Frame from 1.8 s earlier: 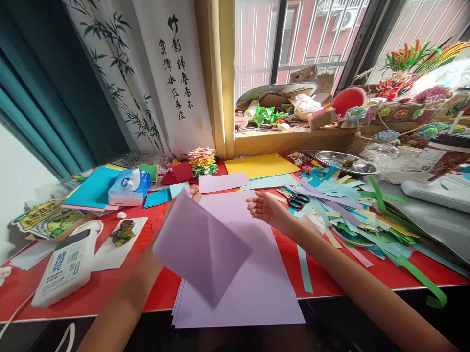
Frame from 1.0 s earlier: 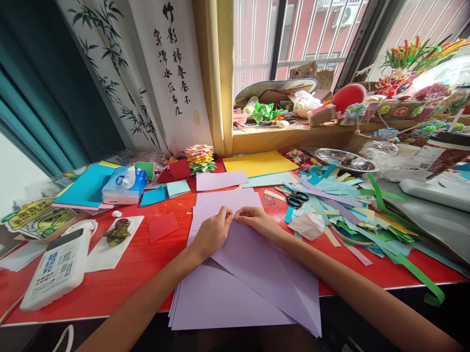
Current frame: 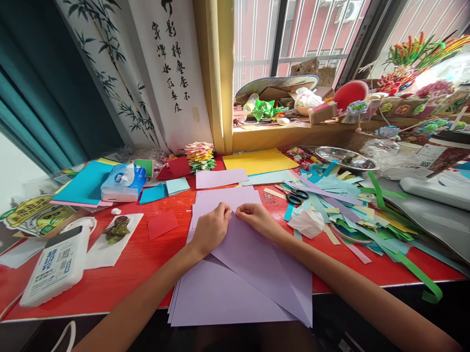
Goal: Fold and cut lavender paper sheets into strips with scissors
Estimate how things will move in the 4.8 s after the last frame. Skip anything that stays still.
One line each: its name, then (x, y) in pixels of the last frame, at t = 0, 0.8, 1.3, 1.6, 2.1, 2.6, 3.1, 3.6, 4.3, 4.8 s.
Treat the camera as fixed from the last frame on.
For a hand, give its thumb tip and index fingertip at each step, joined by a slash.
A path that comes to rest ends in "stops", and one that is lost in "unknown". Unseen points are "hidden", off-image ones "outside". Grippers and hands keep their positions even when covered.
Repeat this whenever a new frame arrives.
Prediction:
lavender paper half-sheet: (255, 262) (231, 236) (215, 229) (213, 224) (204, 211) (255, 282) (256, 273) (256, 270) (239, 252) (212, 233)
lavender paper half-sheet: (268, 258) (245, 234) (232, 226) (230, 222) (230, 211) (270, 276) (270, 267) (270, 265) (251, 247) (231, 229)
left hand: (229, 211)/(230, 213) (206, 196)/(207, 198) (185, 190)/(188, 190) (180, 188)/(183, 186) (168, 182)/(171, 182) (230, 212)/(230, 217) (232, 215)/(232, 220) (230, 213)/(230, 218) (217, 203)/(216, 208) (183, 189)/(186, 193)
right hand: (238, 213)/(238, 219) (242, 213)/(240, 219) (244, 214)/(242, 218) (246, 212)/(245, 216) (256, 204)/(256, 206) (235, 217)/(235, 224) (236, 216)/(232, 220) (239, 217)/(235, 222) (241, 216)/(238, 221) (244, 215)/(241, 220)

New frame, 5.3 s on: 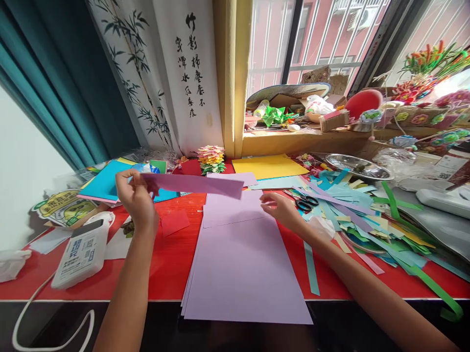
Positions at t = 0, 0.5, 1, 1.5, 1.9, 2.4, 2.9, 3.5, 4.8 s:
lavender paper half-sheet: (192, 184) (249, 281) (248, 286) (248, 286) (248, 286) (246, 276) (250, 274) (259, 244) (256, 238)
lavender paper half-sheet: (234, 210) (234, 210) (244, 188) (239, 228) (242, 264) (244, 269) (253, 272) (254, 246) (252, 242)
left hand: (140, 174)/(143, 176) (228, 214)/(228, 219) (226, 209)/(225, 203) (222, 204)/(219, 200) (220, 215)/(221, 212) (221, 224)/(221, 218) (223, 228)/(222, 222) (225, 203)/(227, 200) (222, 201)/(224, 195)
right hand: (262, 208)/(258, 202) (255, 215)/(252, 203) (264, 196)/(255, 196) (252, 208)/(246, 216) (248, 233)/(254, 238) (249, 229)/(251, 231) (247, 223)/(248, 214) (251, 211)/(253, 216) (252, 210)/(249, 210)

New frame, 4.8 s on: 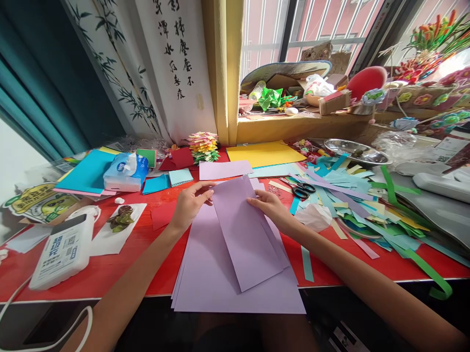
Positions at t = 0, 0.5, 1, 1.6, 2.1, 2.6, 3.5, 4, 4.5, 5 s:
lavender paper half-sheet: (249, 234) (248, 221) (242, 204) (240, 195) (235, 192) (231, 185) (178, 160) (183, 164) (179, 166) (178, 168)
lavender paper half-sheet: (246, 234) (242, 222) (237, 204) (234, 196) (228, 192) (222, 185) (186, 160) (193, 163) stops
black-handled scissors: (299, 188) (299, 188) (299, 188) (299, 188) (299, 188) (297, 185) (250, 209) stops
left hand: (215, 191)/(217, 185) (217, 191)/(214, 187) (222, 196)/(219, 200) (227, 199)/(228, 197) (222, 195)/(222, 195) (216, 190)/(216, 191) (189, 176)/(189, 174) (193, 178)/(194, 174) stops
right hand: (247, 199)/(243, 200) (247, 200)/(243, 201) (248, 198)/(246, 200) (250, 196)/(246, 199) (253, 196)/(251, 200) (304, 190)/(301, 189) (242, 216)/(240, 216) (240, 217)/(240, 221) (241, 217)/(242, 222) (240, 217)/(247, 224)

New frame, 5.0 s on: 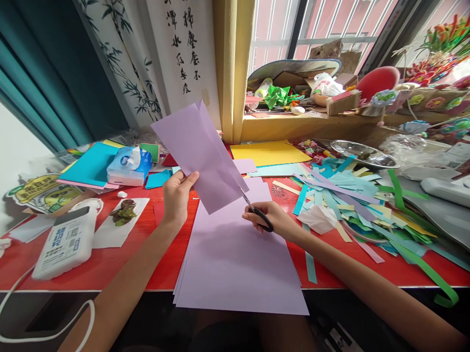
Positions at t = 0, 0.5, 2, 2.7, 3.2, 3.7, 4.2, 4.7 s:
lavender paper half-sheet: (201, 158) (204, 160) (213, 167) (218, 170) (221, 172) (223, 174) (229, 181) (231, 182)
lavender paper half-sheet: (198, 158) (202, 160) (211, 167) (216, 169) (219, 172) (221, 174) (226, 181) (229, 182)
black-handled scissors: (254, 209) (255, 209) (257, 208) (260, 207) (260, 205) (260, 205) (262, 203) (263, 202)
left hand: (199, 173)/(200, 169) (203, 175)/(203, 171) (211, 180)/(212, 177) (215, 182)/(214, 183) (217, 183)/(217, 183) (220, 185)/(221, 186) (223, 188)/(223, 189) (226, 189)/(227, 190)
right hand: (245, 215)/(251, 222) (246, 212)/(252, 222) (246, 210)/(258, 222) (247, 210)/(261, 221) (248, 209)/(261, 221) (249, 208)/(264, 219) (250, 206)/(265, 216) (252, 206)/(261, 216)

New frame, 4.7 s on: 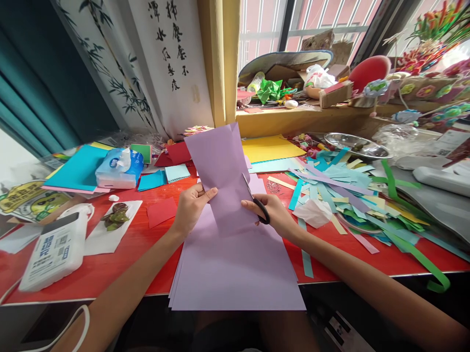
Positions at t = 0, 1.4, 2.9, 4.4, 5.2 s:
lavender paper half-sheet: (223, 181) (230, 187) (236, 192) (241, 196) (245, 202)
lavender paper half-sheet: (221, 181) (228, 187) (234, 192) (239, 196) (243, 202)
black-handled scissors: (254, 199) (257, 198) (261, 193) (266, 190) (268, 189)
left hand: (218, 188)/(219, 189) (224, 193)/(223, 196) (229, 198)/(225, 204) (233, 202)/(233, 203) (237, 207)/(239, 203)
right hand: (245, 204)/(255, 213) (247, 200)/(263, 210) (249, 197)/(262, 207) (253, 191)/(264, 203) (255, 189)/(268, 202)

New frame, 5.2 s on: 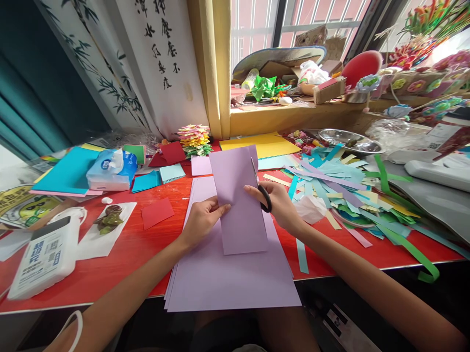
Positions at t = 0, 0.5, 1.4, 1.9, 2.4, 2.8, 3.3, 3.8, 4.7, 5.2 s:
lavender paper half-sheet: (239, 200) (243, 204) (248, 213) (229, 195) (219, 191) (219, 190) (222, 194) (230, 199) (242, 226) (241, 228)
lavender paper half-sheet: (238, 200) (241, 204) (246, 213) (227, 194) (218, 187) (219, 186) (221, 188) (231, 193) (234, 143) (225, 160)
black-handled scissors: (260, 188) (262, 185) (265, 183) (270, 170) (280, 176) (289, 180) stops
thin lavender paper strips: hidden hidden hidden (250, 181) (250, 181) (252, 183) (318, 141) (336, 170) stops
left hand: (231, 206)/(234, 202) (233, 209)/(235, 210) (238, 215)/(239, 214) (225, 197)/(226, 195) (215, 193)/(214, 193) (215, 193)/(215, 192) (217, 193)/(217, 193) (223, 195)/(223, 197) (218, 137)/(225, 135) (228, 153)/(226, 149)
right hand: (249, 188)/(262, 201) (251, 185)/(267, 198) (253, 182)/(269, 195) (264, 177)/(274, 165) (268, 184)/(265, 172) (261, 185)/(262, 185) (328, 143)/(327, 144) (264, 170)/(259, 167) (245, 203)/(251, 206) (245, 203)/(254, 203)

